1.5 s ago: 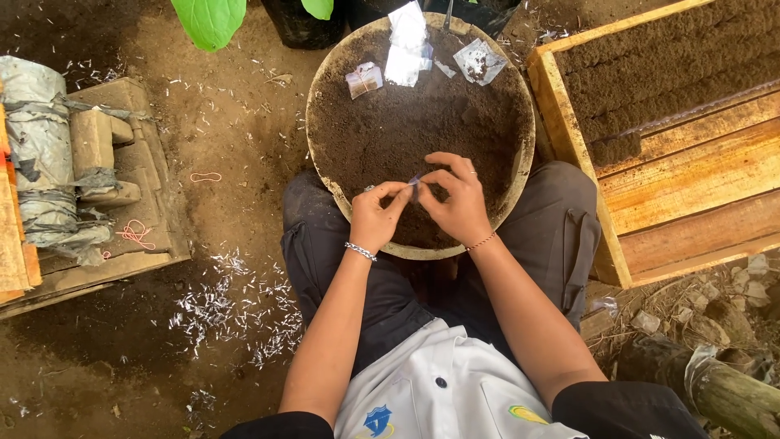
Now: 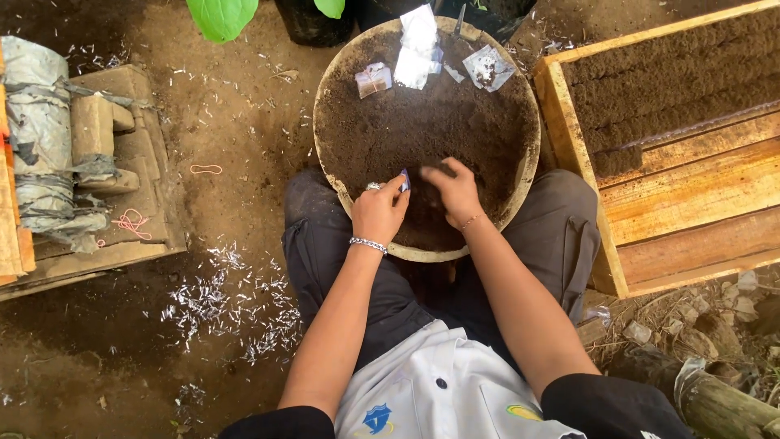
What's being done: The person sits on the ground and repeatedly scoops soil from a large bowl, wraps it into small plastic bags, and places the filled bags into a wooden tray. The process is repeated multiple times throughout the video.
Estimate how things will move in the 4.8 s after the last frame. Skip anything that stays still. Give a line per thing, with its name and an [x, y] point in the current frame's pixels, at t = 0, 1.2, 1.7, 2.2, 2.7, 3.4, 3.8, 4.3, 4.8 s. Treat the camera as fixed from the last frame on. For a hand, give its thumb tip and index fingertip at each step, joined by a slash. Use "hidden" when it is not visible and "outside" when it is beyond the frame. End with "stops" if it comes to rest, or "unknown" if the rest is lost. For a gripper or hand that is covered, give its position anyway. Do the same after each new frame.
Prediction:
small clear plastic bag: [405, 182] [405, 186] [397, 181] [409, 188] [410, 149] [426, 167] [409, 178] [412, 173] [422, 175]
left hand: [406, 196]/[404, 181] [413, 197]/[407, 181] [401, 189]/[398, 173] [410, 199]/[406, 180] [415, 159]/[411, 138] [414, 189]/[395, 143] [427, 186]/[424, 161] [415, 182]/[418, 159] [423, 188]/[421, 151]
right hand: [421, 168]/[431, 172] [463, 147]/[441, 150] [410, 214]/[417, 188] [446, 140]/[421, 152] [399, 195]/[415, 165] [414, 174]/[412, 151] [436, 152]/[450, 129] [441, 147]/[451, 150] [467, 111]/[462, 128]

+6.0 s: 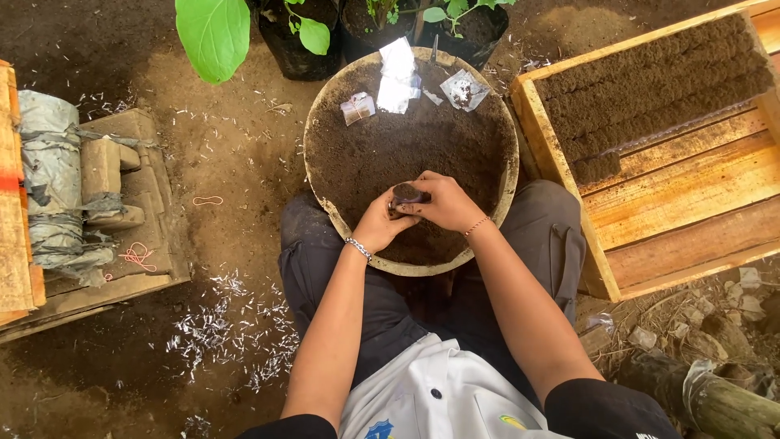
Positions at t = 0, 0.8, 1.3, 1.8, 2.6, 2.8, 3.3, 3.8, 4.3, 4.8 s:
small clear plastic bag: [406, 196] [399, 196] [394, 179] [399, 191] [499, 168] [644, 146] [631, 152] [620, 159] stops
left hand: [415, 221]/[415, 184] [411, 209]/[407, 187] [403, 187]/[399, 168] [407, 194]/[407, 166] [414, 197]/[406, 178] [419, 212]/[414, 192] [426, 199]/[419, 182] [418, 202]/[414, 186] [392, 213]/[402, 196] [390, 210]/[398, 193]
right hand: [404, 204]/[407, 193] [413, 180]/[420, 165] [451, 139]/[438, 157] [446, 118]/[430, 136] [473, 180]/[478, 161] [607, 148]/[623, 137] [614, 165]/[624, 149] [648, 176]/[661, 149] [415, 164]/[402, 147] [393, 91]/[402, 83]

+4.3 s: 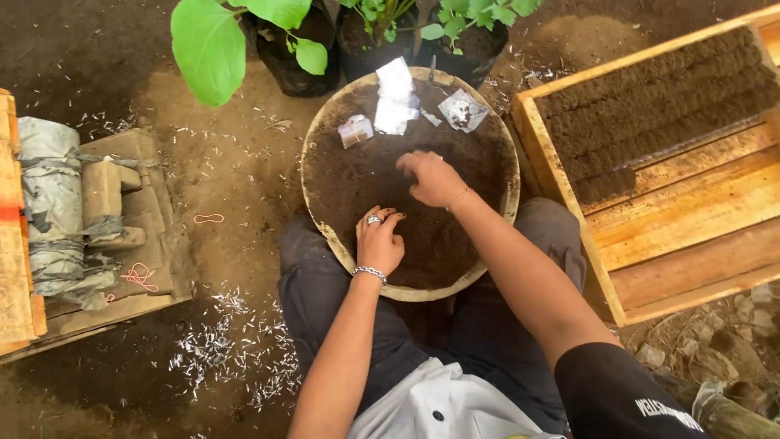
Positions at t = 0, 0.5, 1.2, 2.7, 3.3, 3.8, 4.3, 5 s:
small clear plastic bag: hidden [390, 117] [414, 169] [419, 233] [418, 222] [422, 224] stops
small clear plastic bag: hidden hidden [404, 179] [365, 191] stops
left hand: [393, 238]/[403, 220] [391, 235]/[399, 217] [398, 190]/[392, 175] [415, 237]/[419, 233] [411, 232]/[403, 224] [410, 231]/[405, 227] [411, 236]/[418, 224] [409, 235]/[398, 202]
right hand: [416, 188]/[403, 172] [393, 115]/[402, 106] [420, 173]/[423, 171] [424, 230]/[424, 224] [428, 220]/[435, 196] [431, 219]/[440, 198] stops

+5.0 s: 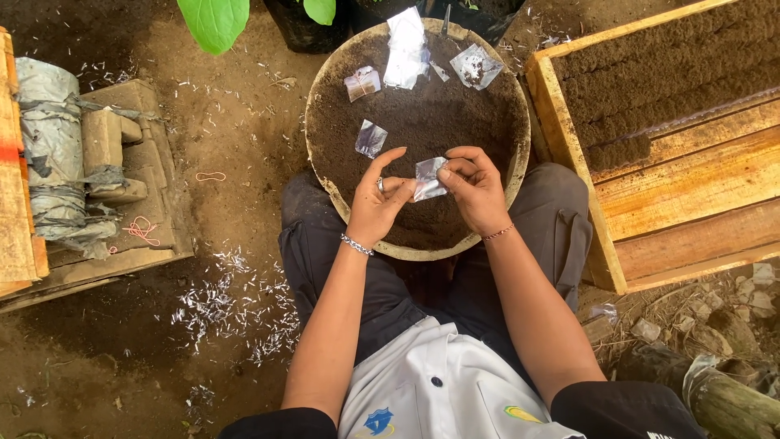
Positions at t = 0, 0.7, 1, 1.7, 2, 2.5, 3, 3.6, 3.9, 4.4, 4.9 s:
small clear plastic bag: [429, 178] [425, 177] [420, 173] [425, 175] [422, 180] [406, 178] [400, 178] [407, 182] [402, 183] [399, 181] [401, 176]
left hand: [413, 183]/[403, 150] [413, 184]/[401, 157] [419, 189]/[403, 178] [409, 179]/[416, 169] [413, 186]/[417, 173] [401, 189]/[399, 171] [401, 190]/[402, 175] [407, 193]/[405, 181] [411, 190]/[410, 173] [413, 184]/[408, 164] [402, 182]/[399, 167]
right hand: [438, 171]/[448, 154] [435, 178]/[444, 163] [423, 185]/[426, 178] [435, 177]/[440, 170] [433, 182]/[438, 172] [414, 173]/[431, 146] [423, 154]/[431, 156] [427, 133]/[430, 139] [419, 129]/[409, 156] [436, 128]/[411, 141] [404, 204]/[408, 188]

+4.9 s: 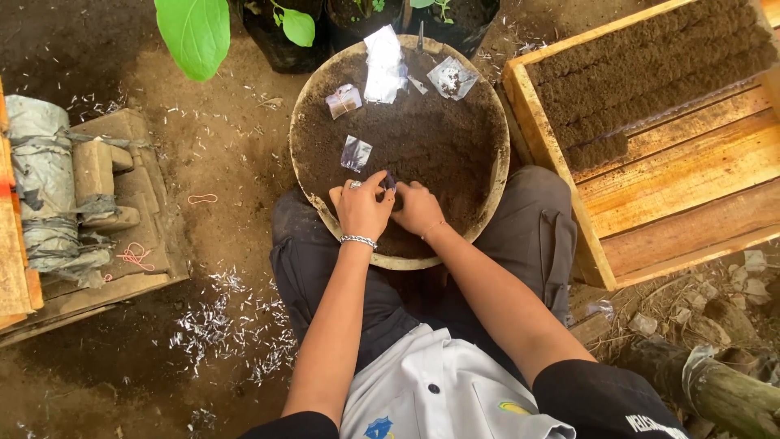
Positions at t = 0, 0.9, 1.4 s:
left hand: [388, 193]/[385, 178] [395, 220]/[378, 166] [392, 194]/[389, 172]
right hand: [393, 214]/[396, 198] [388, 209]/[381, 191] [387, 218]/[390, 190]

